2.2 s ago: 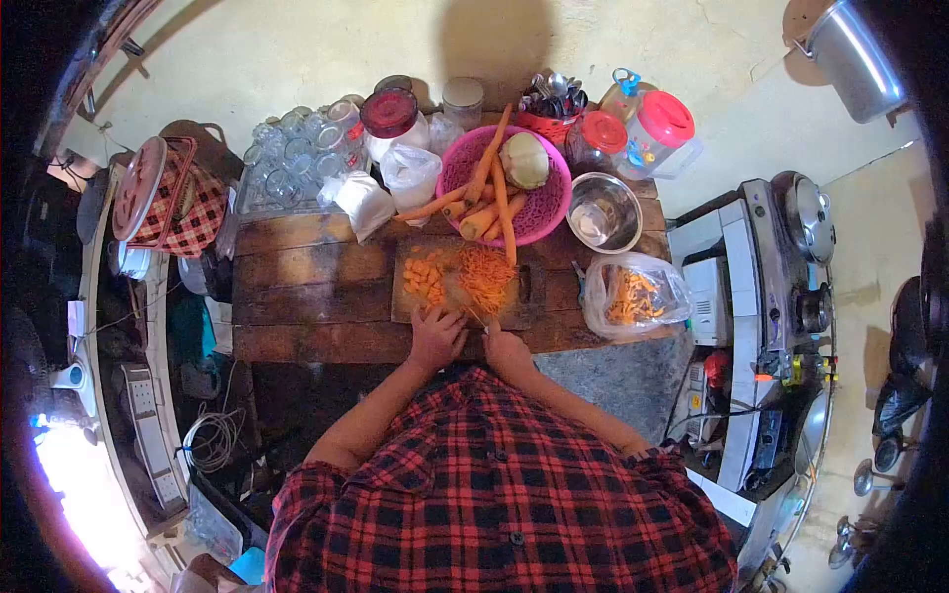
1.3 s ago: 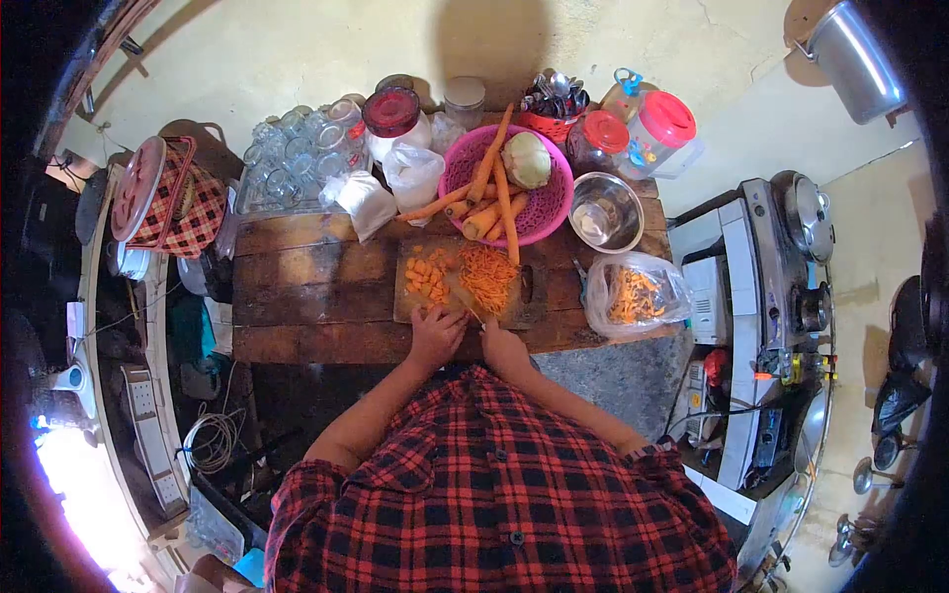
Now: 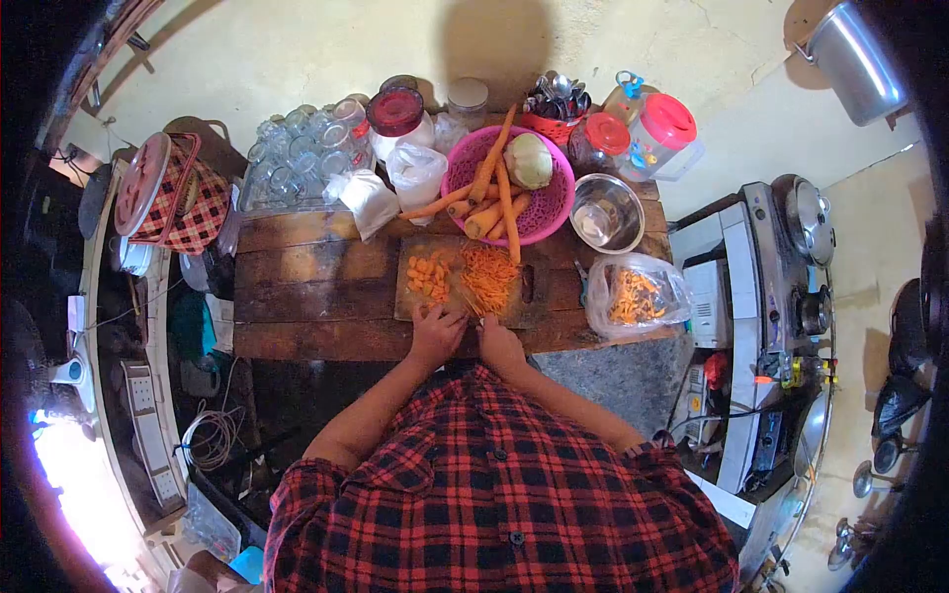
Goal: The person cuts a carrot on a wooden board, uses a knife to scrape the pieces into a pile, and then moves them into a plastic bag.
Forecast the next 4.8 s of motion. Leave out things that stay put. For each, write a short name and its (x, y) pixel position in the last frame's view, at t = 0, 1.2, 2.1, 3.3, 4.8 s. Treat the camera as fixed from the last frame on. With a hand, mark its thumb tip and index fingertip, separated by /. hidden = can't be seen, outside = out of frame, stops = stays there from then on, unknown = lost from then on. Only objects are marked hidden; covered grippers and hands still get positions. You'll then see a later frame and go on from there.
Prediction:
kitchen knife: (467, 304) (473, 306) (517, 321) (496, 310) (472, 310)
left hand: (463, 327)/(466, 318) (467, 335)/(467, 320) (487, 329)/(481, 291) (467, 309)/(467, 292) (462, 308)/(457, 297)
right hand: (478, 329)/(489, 325) (486, 331)/(498, 329) (538, 351)/(547, 340) (516, 329)/(524, 332) (486, 334)/(497, 334)

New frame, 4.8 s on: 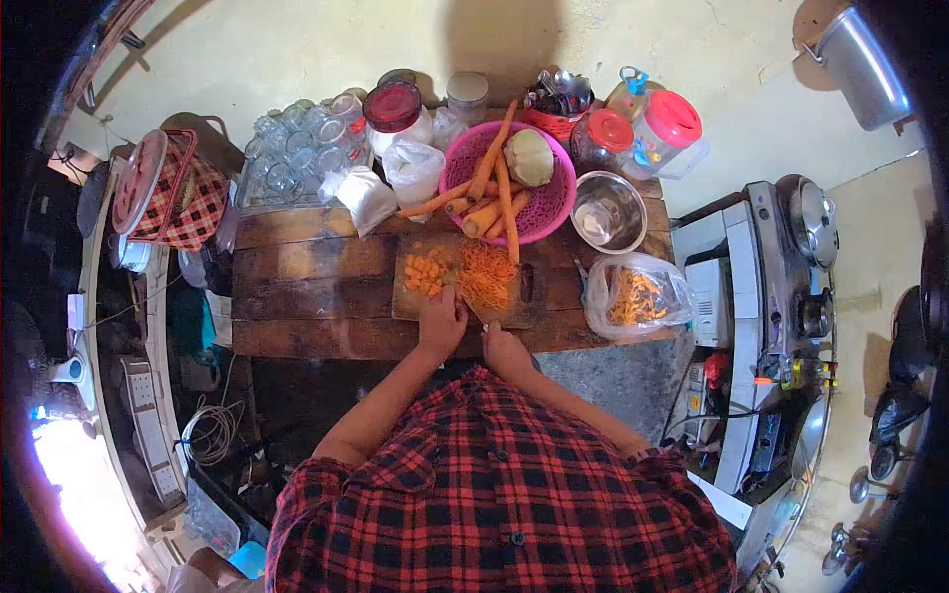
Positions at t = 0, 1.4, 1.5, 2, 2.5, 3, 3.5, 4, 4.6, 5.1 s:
left hand: (460, 307)/(454, 296) (459, 310)/(455, 299) (460, 309)/(455, 299) (476, 308)/(471, 300) (412, 306)/(406, 293) (429, 308)/(424, 288) (458, 314)/(464, 306) (469, 315)/(471, 296) stops

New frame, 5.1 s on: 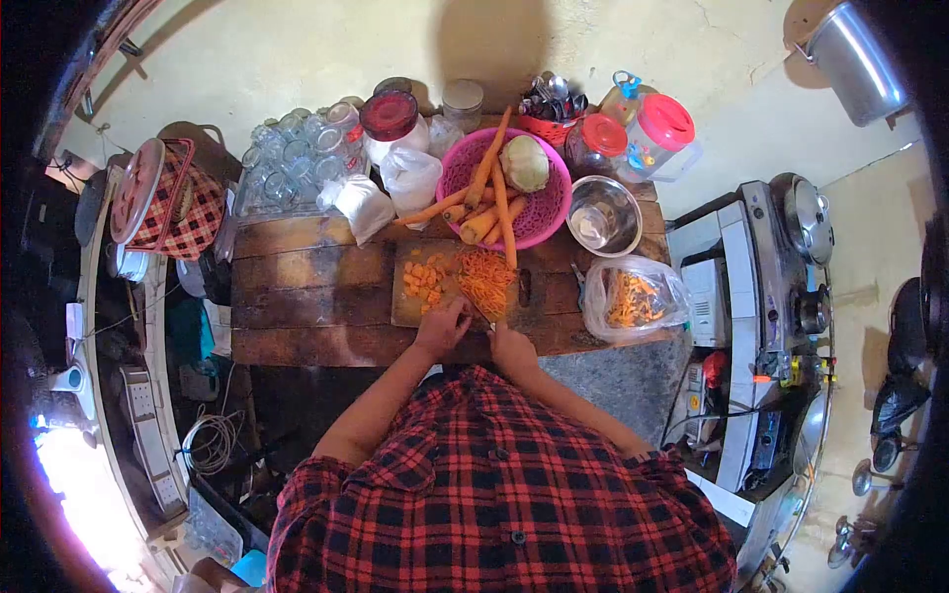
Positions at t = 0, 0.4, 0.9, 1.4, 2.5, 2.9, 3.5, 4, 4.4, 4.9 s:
left hand: (467, 317)/(465, 306) (468, 319)/(465, 308) (468, 318)/(465, 307) (468, 316)/(465, 305) (469, 317)/(463, 308) (468, 317)/(461, 311) (433, 318)/(428, 306) (423, 299)/(419, 287) (457, 313)/(454, 302) (464, 328)/(464, 313)

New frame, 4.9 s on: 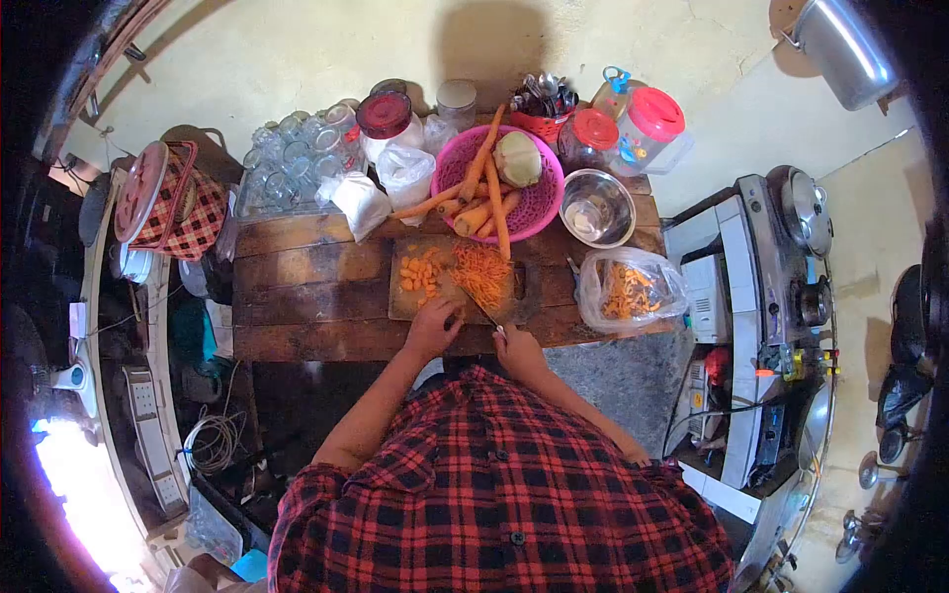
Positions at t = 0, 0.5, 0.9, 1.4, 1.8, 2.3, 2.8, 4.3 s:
kitchen knife: (482, 310) (470, 311) (467, 312) (463, 309) (460, 305) stops
right hand: (496, 334)/(507, 333) (487, 336)/(499, 335) (485, 341)/(496, 339) (480, 340)/(492, 336) (474, 332)/(485, 328) (468, 332)/(480, 328) (474, 338)/(487, 335) (467, 336)/(480, 334)

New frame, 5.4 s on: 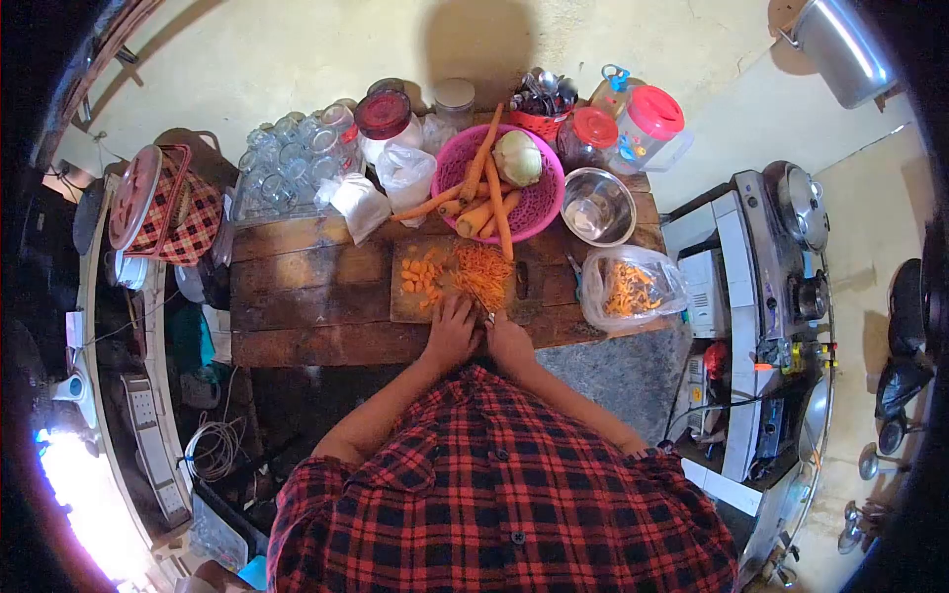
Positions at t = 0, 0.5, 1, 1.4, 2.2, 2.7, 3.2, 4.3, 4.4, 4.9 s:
kitchen knife: (480, 307) (473, 307) (466, 303) (472, 305) (464, 299) (464, 300) (460, 299) (458, 297) (458, 297) (485, 303)
left hand: (477, 330)/(474, 304) (432, 271)/(425, 263) (435, 306)/(434, 299) (456, 315)/(459, 304) (454, 324)/(460, 309) (454, 327)/(461, 310) (454, 328)/(459, 310) (454, 330)/(457, 313) (454, 332)/(458, 311) (425, 276)/(417, 256)

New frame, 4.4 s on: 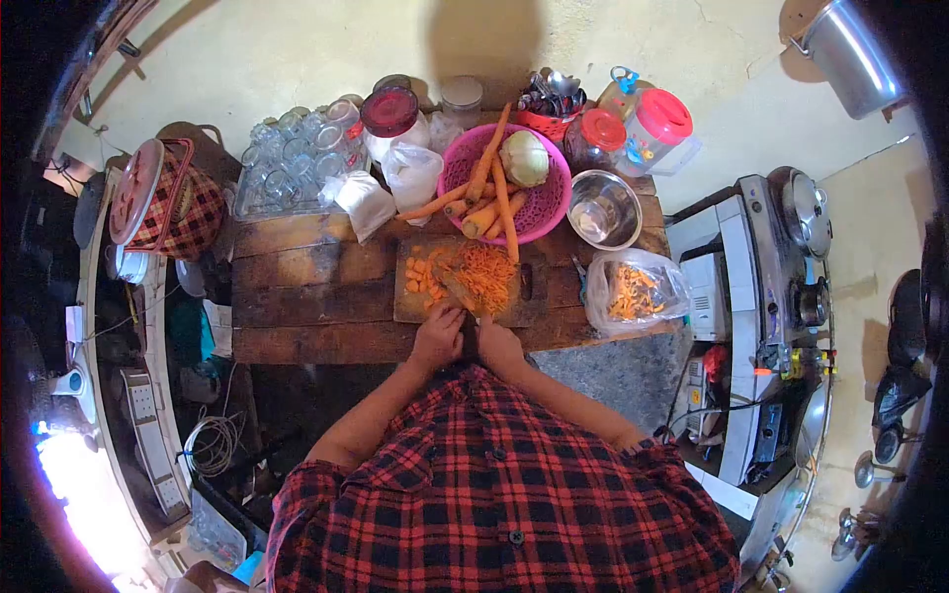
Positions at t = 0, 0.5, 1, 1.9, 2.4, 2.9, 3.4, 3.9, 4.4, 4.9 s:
kitchen knife: (463, 298) (489, 304) (477, 305) (472, 303) (469, 302) (467, 301) (466, 300) (464, 300) (489, 301) (489, 306)
left hand: (458, 333)/(462, 312) (429, 276)/(422, 256) (430, 278)/(426, 272) (458, 318)/(463, 308) (454, 323)/(459, 308) (454, 323)/(458, 309) (451, 328)/(456, 313) (456, 330)/(458, 312) (459, 301)/(458, 281) (446, 277)/(442, 270)
right hand: (477, 329)/(488, 326) (501, 327)/(512, 326) (495, 335)/(506, 333) (494, 337)/(506, 332) (490, 334)/(501, 331) (484, 333)/(496, 325) (481, 332)/(494, 329) (480, 331)/(491, 329) (500, 324)/(511, 322) (503, 331)/(513, 328)

